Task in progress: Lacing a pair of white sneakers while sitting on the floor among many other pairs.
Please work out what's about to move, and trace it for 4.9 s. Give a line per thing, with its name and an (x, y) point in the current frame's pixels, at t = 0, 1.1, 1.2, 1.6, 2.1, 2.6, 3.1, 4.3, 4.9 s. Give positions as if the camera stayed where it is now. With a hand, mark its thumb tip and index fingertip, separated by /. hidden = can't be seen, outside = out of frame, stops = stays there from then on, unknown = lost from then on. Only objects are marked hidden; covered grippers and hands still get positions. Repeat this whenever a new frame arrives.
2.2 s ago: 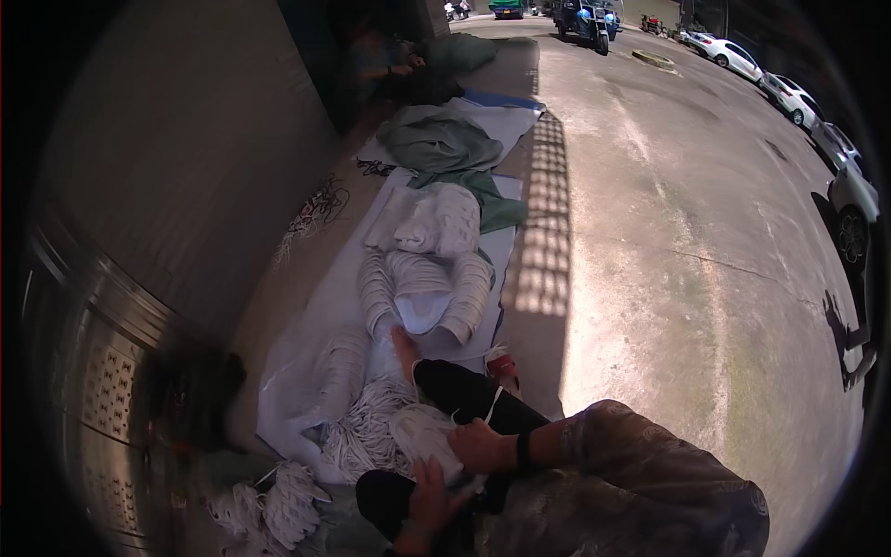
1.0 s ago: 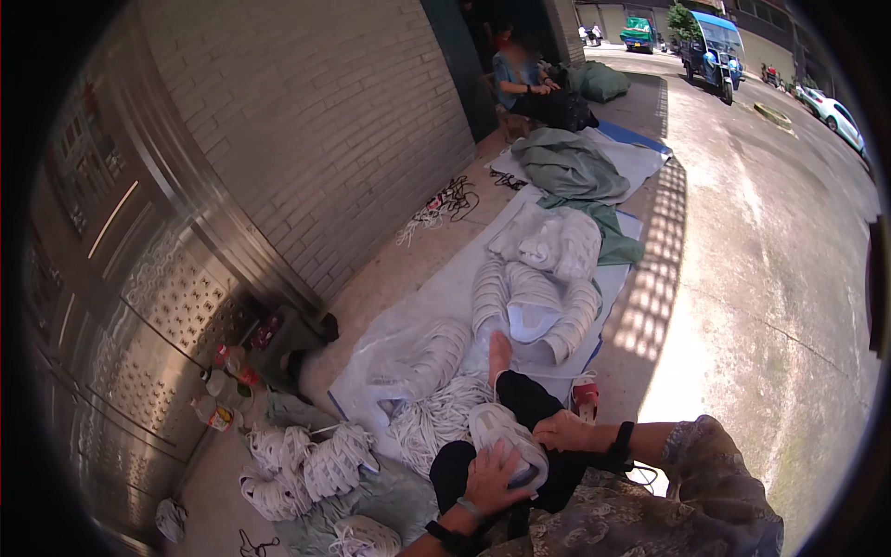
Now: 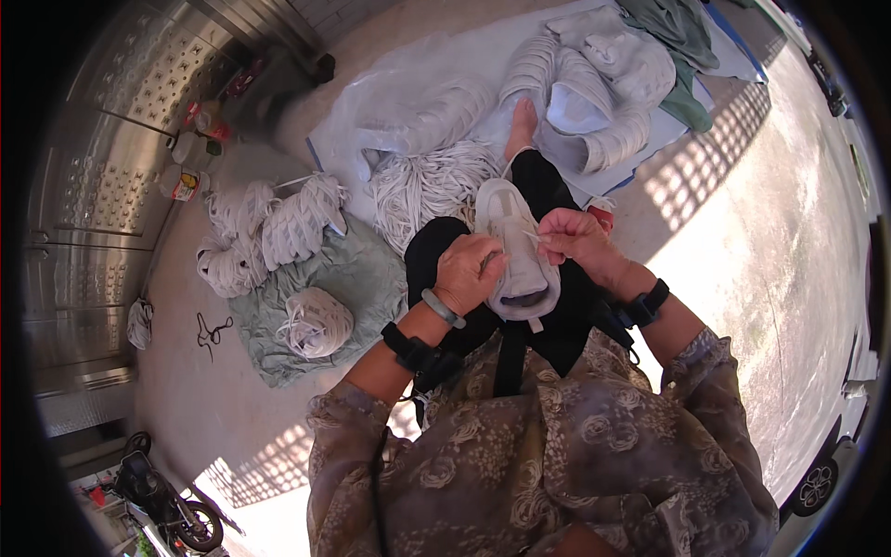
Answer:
white shoelace: (526, 234) (511, 224) (510, 225) (508, 226) (504, 225) (512, 226) (511, 227) (499, 232) (510, 228)
left hand: (500, 258)/(497, 251) (506, 235)/(488, 232) (506, 234)/(487, 233) (504, 237)/(489, 232) (502, 234)/(488, 232) (502, 232)/(502, 223) (503, 235)/(503, 226) (340, 260)/(342, 268) (473, 245)/(470, 241)
right hand: (543, 239)/(538, 237) (530, 222)/(532, 222) (530, 221)/(530, 222) (534, 230)/(531, 227) (518, 228)/(517, 223) (531, 226)/(530, 222) (529, 231)/(527, 229) (556, 233)/(551, 223) (562, 226)/(560, 219)

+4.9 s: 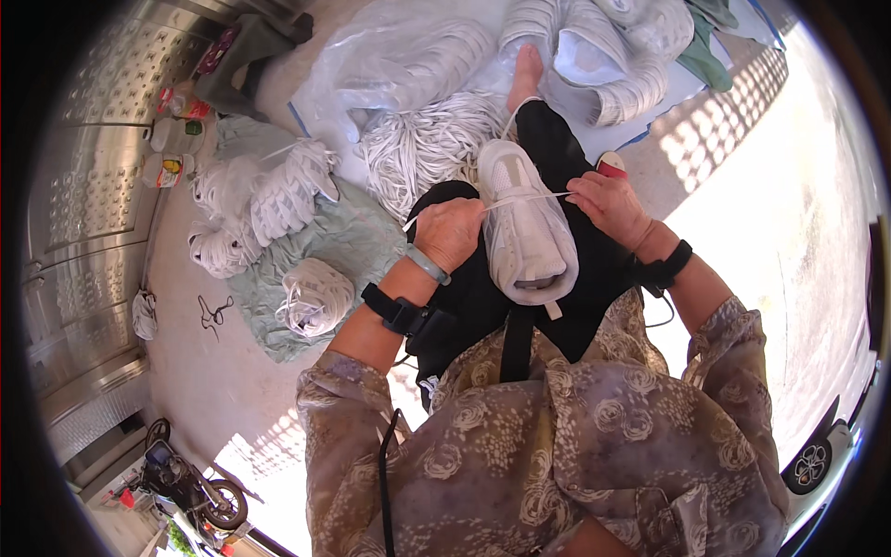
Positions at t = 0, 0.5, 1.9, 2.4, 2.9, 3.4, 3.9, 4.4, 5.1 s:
white sneaker upper: (526, 226) (527, 225) (536, 205) (532, 213) (529, 221) (527, 225) (529, 226) (530, 225) (519, 224)
white shoelace: (518, 199) (514, 197) (528, 175) (524, 185) (520, 193) (521, 193) (533, 192) (528, 191) (512, 193)
left hand: (476, 218)/(472, 213) (188, 227)/(189, 226) unknown
right hand: (576, 197)/(574, 188) (704, 170)/(705, 166) (536, 51)/(534, 46) (525, 47)/(529, 41) (531, 41)/(523, 41) (610, 233)/(614, 239) (547, 187)/(552, 192) (537, 180)/(542, 190) (538, 184)/(546, 191)

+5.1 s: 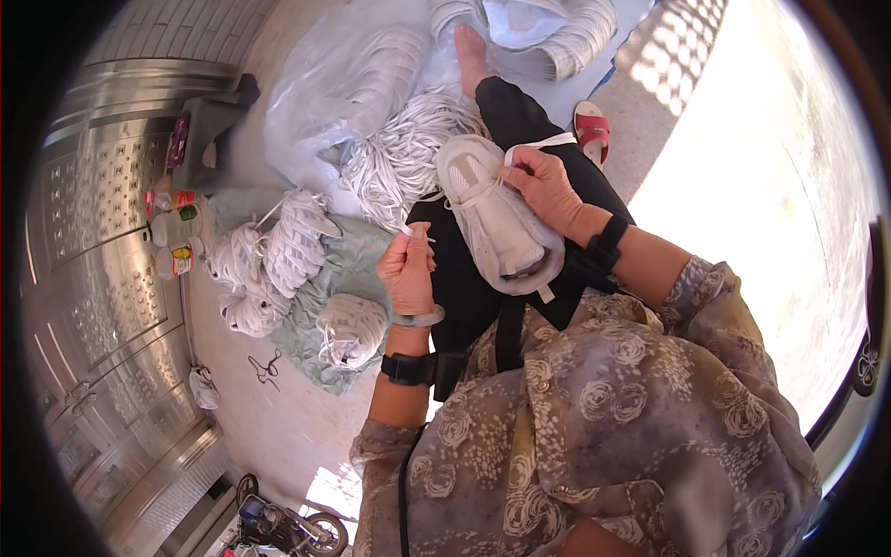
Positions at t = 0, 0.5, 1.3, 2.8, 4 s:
white shoelace: (479, 192) (480, 192) (479, 195) (472, 192) (469, 208)
left hand: (421, 230)/(429, 224) (446, 243)/(451, 237) (459, 216)/(454, 203) (466, 201)/(456, 198) (468, 230)/(457, 218)
right hand: (502, 173)/(514, 176) (503, 172)/(513, 169) (507, 186)/(515, 182) (501, 214)/(483, 194) (482, 218)/(476, 196)

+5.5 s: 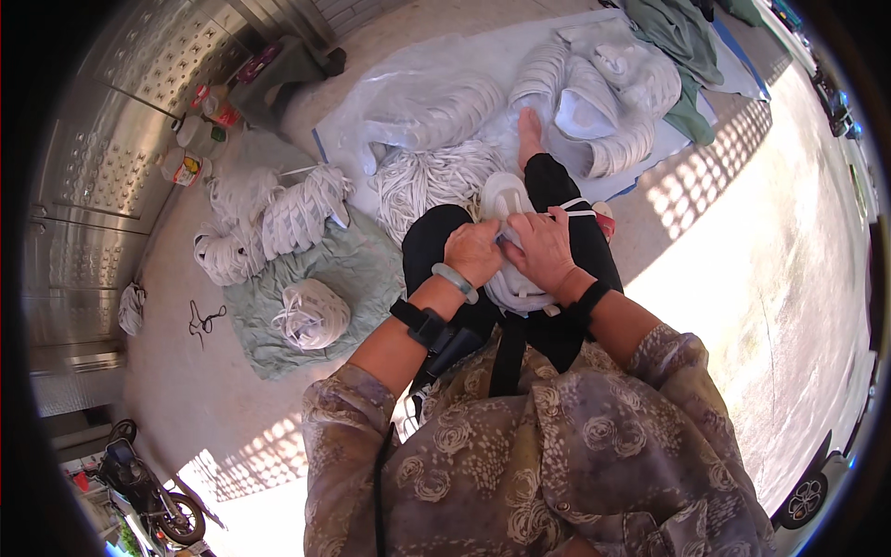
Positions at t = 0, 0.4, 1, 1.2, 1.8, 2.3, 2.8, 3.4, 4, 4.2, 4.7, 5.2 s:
white shoelace: (507, 230) (504, 229) (502, 223) (506, 225) (496, 223) (540, 234) (510, 227) (506, 228) (502, 226) (507, 228) (509, 224) (516, 218)
left hand: (492, 245)/(495, 232) (489, 240)/(503, 230) (496, 238)/(508, 233) (494, 236)/(501, 231) (501, 247)/(485, 207) (505, 248)/(484, 209) (476, 222)/(458, 212) (467, 219)/(464, 200) (454, 218)/(455, 211) (477, 235)/(477, 226) (484, 240)/(478, 228) (501, 240)/(507, 233)
right hand: (511, 244)/(511, 224) (512, 244)/(516, 237) (514, 242)/(516, 244) (516, 259)/(522, 258) (492, 229)/(500, 250) (694, 312)/(696, 327) (559, 240)/(555, 229) (552, 249)/(557, 251) (559, 285)/(572, 287) (609, 325)/(615, 332) (663, 272)/(664, 270) (657, 306)/(662, 301)

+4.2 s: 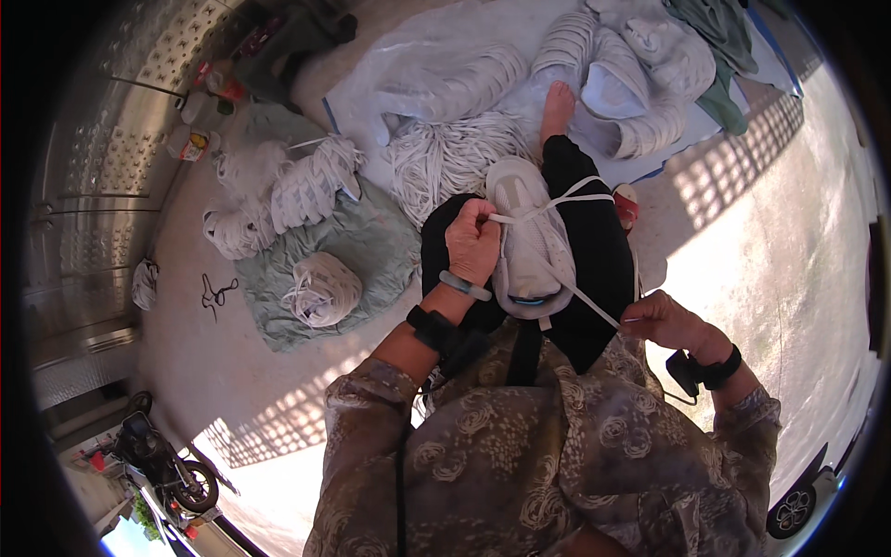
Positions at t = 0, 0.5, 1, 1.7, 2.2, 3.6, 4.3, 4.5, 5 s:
white shoelace: (525, 217) (527, 217) (534, 215) (549, 235) (547, 221) (553, 234) (563, 241) (556, 243) (567, 239)
left hand: (493, 221)/(494, 212) (500, 229)/(494, 216) (518, 233)/(525, 227) (559, 285)/(576, 260) (535, 220)/(486, 165) (535, 232)/(517, 165) (539, 226)/(540, 217) (536, 229)/(533, 220) (543, 229)/(543, 222)
right hand: (624, 330)/(629, 338) (687, 289)/(689, 287) (677, 332)/(682, 327) (547, 239)/(555, 213) (540, 240)/(546, 205) (565, 235)/(557, 228) (552, 229)/(542, 226) (546, 226)/(539, 217) (557, 225)/(540, 218)

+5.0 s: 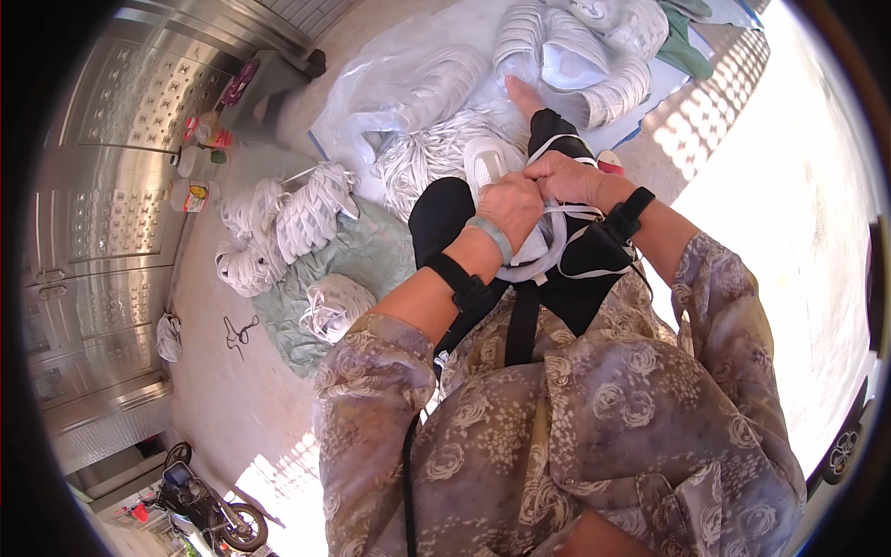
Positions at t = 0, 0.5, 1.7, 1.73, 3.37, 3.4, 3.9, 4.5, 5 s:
white shoelace: (547, 205) (500, 195) (498, 154) (499, 154) (563, 196) (562, 197) (566, 223) (534, 205) (538, 136)
left hand: (521, 199)/(519, 193) (382, 272)/(379, 273) (494, 158)/(495, 141) (497, 160)/(498, 140) (554, 202)/(563, 181) (544, 197)/(552, 178) (534, 178)/(545, 173) (401, 84)/(406, 88) (534, 146)/(509, 152)
right hand: (535, 194)/(518, 192) (532, 202)/(532, 167) (511, 162)/(499, 159) (512, 161)/(499, 158) (644, 88)/(635, 96) (648, 88)/(638, 96) (649, 135)/(643, 138) (648, 157)/(640, 163) (548, 169)/(540, 181)

